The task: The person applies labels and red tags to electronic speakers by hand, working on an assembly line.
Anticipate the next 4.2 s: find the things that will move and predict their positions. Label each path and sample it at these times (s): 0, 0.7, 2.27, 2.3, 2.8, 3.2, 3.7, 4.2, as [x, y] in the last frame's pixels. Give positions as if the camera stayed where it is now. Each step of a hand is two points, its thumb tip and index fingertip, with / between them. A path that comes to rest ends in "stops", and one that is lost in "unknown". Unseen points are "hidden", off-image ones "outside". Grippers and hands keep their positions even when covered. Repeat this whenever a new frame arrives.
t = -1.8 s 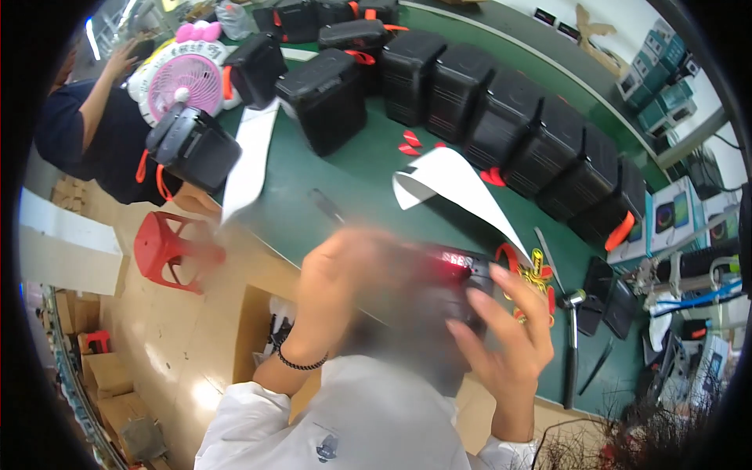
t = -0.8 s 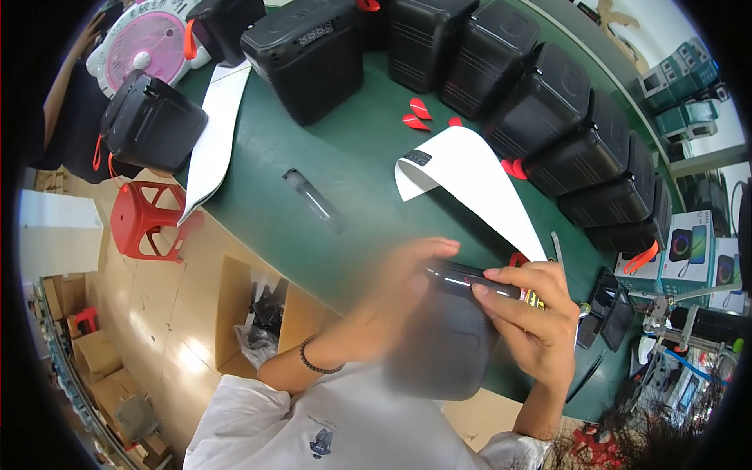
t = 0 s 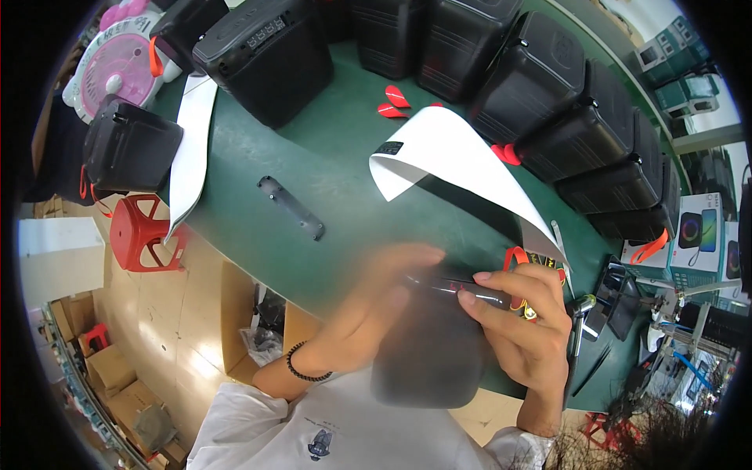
left hand: [401, 292]/[427, 260] [398, 295]/[421, 267] [428, 388]/[431, 336] [432, 384]/[435, 334] [453, 421]/[463, 395] [452, 399]/[473, 381] [468, 401]/[483, 391] [462, 396]/[479, 389]
right hand: [486, 326]/[465, 302] [487, 306]/[487, 270] [516, 292]/[534, 270] [519, 292]/[535, 269] [450, 396]/[470, 400] [458, 383]/[476, 381] [463, 388]/[494, 377] [464, 380]/[491, 376]

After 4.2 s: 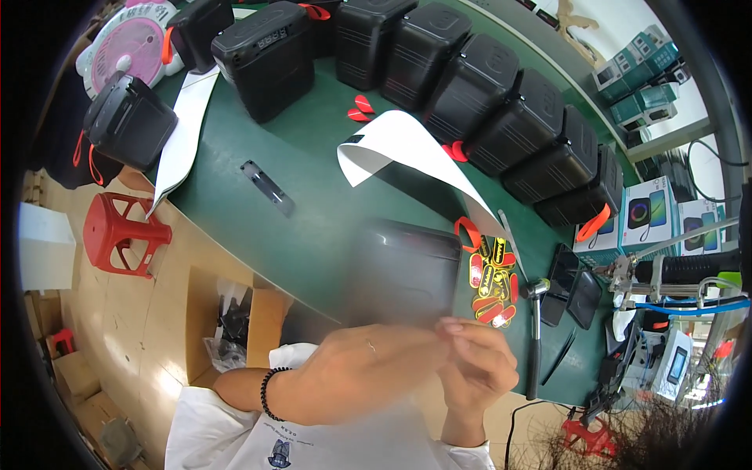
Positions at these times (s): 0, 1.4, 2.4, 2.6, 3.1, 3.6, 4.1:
black and gold oval logo badge: hidden [483, 334] [456, 300] [455, 290] [446, 288] [443, 298] [429, 304]
red adhesive backing piece: hidden [280, 180] [340, 108] [340, 115] [352, 112] [356, 114] hidden
left hand: [424, 363]/[439, 350] [274, 177]/[274, 175] [355, 112]/[362, 99] [352, 119]/[350, 106] [355, 91]/[359, 94] [353, 100]/[374, 90] [336, 151]/[359, 111]
right hand: [425, 353]/[451, 341] [465, 348]/[502, 320] [442, 313]/[467, 295] [441, 305]/[464, 285] [438, 304]/[455, 284] [436, 317]/[452, 298] [431, 324]/[435, 307]

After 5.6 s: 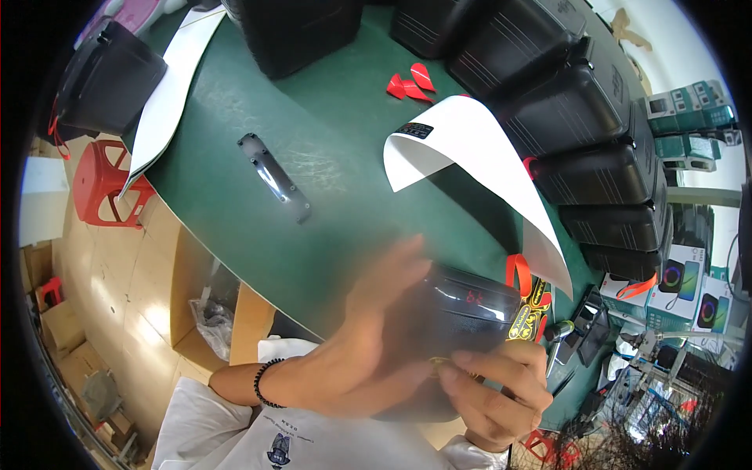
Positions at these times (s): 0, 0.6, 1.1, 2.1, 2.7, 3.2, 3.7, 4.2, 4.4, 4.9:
black portable speaker with orange strap: [441, 335] [445, 341] [445, 340] [455, 388] [472, 369] stops
black and gold oval logo badge: [444, 364] [442, 371] [437, 374] [477, 331] hidden hidden hidden hidden hidden hidden
curled white label sheet: [476, 147] [476, 147] [476, 147] [484, 150] [570, 198] [572, 208] [559, 195] [564, 201] [575, 203] [576, 195]
small black rectangular label: [415, 129] [415, 129] [415, 129] hidden [561, 167] [584, 186] [573, 223] [543, 384] [512, 399] [499, 380]
left hand: [420, 362]/[419, 262] [405, 364]/[413, 264] [405, 372]/[402, 263] [399, 204]/[386, 117] [532, 124]/[589, 107] [551, 157]/[611, 112] [511, 138]/[586, 99] [522, 129]/[580, 88] [532, 131]/[595, 95] [539, 134]/[596, 94]
right hand: [441, 376]/[445, 375] [452, 374]/[516, 318] [451, 368]/[523, 298] [431, 410]/[491, 348] [597, 282]/[662, 238] [590, 219]/[631, 183] [584, 244]/[620, 243] [552, 400]/[554, 390] [521, 402]/[549, 358] [517, 382]/[570, 331]

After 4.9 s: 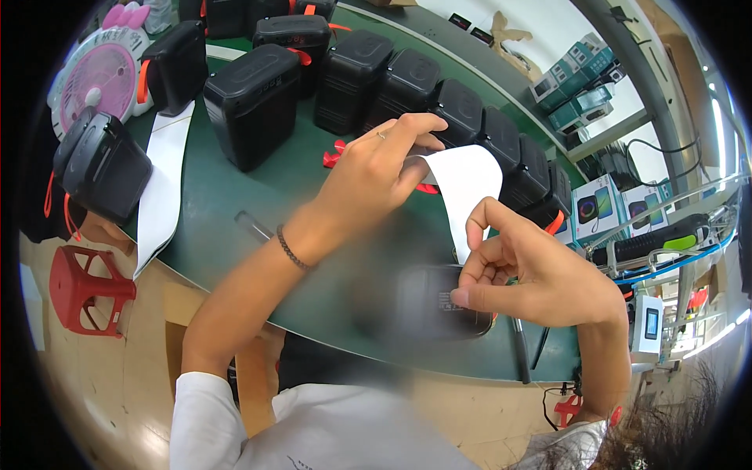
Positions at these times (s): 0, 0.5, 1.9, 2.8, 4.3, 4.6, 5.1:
black portable speaker with orange strap: [429, 303] [429, 303] [429, 303] [429, 303] [479, 327] hidden hidden
curled white label sheet: [465, 188] [466, 188] [461, 186] [459, 189] hidden [402, 241] [402, 241]
left hand: [419, 160]/[439, 124] [419, 162]/[440, 125] [416, 162]/[434, 122] [413, 160]/[427, 124] [426, 287]/[391, 166] unknown
right hand: [460, 298]/[478, 256] [455, 301]/[478, 257] [450, 305]/[473, 258] [446, 298]/[482, 238] [435, 318]/[484, 335] [440, 294]/[480, 273] [437, 271]/[461, 247]

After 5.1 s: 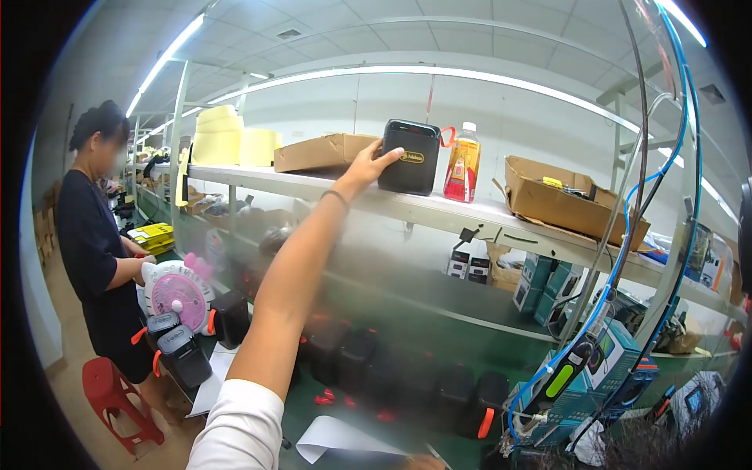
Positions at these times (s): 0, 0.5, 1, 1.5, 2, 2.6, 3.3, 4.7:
curled white label sheet: [347, 439] [347, 439] [331, 434] [344, 395] [341, 401] stops
black portable speaker with orange strap: [269, 363] [269, 363] [269, 363] [243, 396] outside outside outside outside
left hand: [397, 150]/[388, 141] [320, 446]/[320, 410] [276, 373]/[239, 334] [231, 400]/[216, 378] [286, 451]/[292, 431] [339, 462]/[341, 445] outside outside
right hand: [399, 467]/[410, 448] outside/[376, 464] outside/[349, 436] [311, 409]/[317, 385] [448, 451]/[451, 442] outside outside/[409, 465] unknown

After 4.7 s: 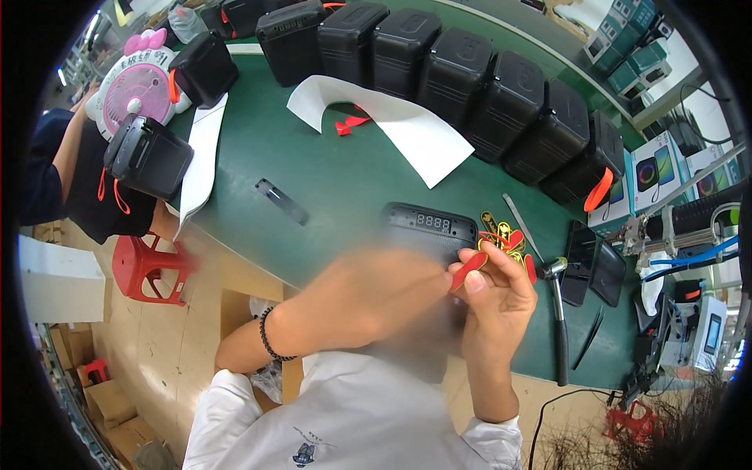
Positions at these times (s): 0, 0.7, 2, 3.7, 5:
black and gold oval logo badge: [469, 270] [467, 270] [466, 270] [464, 274] [506, 272]
red adhesive backing piece: [469, 270] [467, 270] [466, 270] [464, 274] [245, 276]
left hand: [419, 303]/[432, 283] [416, 304]/[433, 285] [414, 305]/[431, 291] [428, 292]/[436, 282] [241, 277]/[236, 283]

